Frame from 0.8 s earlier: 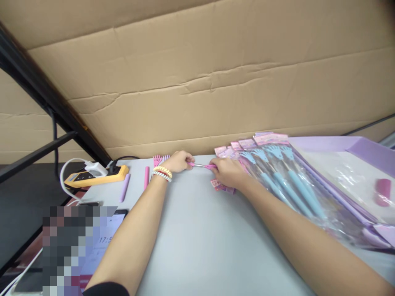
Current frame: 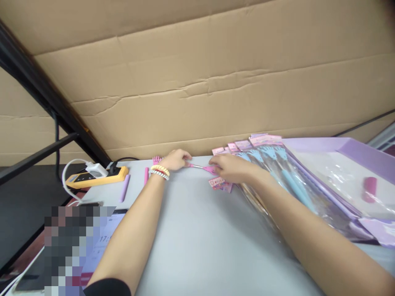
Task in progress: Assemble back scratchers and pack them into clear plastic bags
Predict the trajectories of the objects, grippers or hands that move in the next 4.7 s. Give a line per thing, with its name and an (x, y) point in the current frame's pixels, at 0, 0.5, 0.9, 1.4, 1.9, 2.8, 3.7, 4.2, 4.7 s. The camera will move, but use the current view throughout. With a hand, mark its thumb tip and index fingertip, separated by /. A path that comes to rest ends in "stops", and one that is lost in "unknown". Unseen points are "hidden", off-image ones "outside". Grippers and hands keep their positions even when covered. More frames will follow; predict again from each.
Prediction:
pink back scratcher with metal shaft: (195, 166) (193, 166) (193, 166) (195, 166) (195, 165) (202, 170) (199, 191) (201, 193) (202, 193)
right hand: (217, 169)/(210, 168) (219, 171)/(217, 165) (234, 169)/(228, 166) (241, 162)/(236, 159) (327, 143)/(321, 141) (340, 193)/(348, 183) (359, 186)/(353, 169) (351, 182)/(348, 170) (353, 173)/(344, 165)

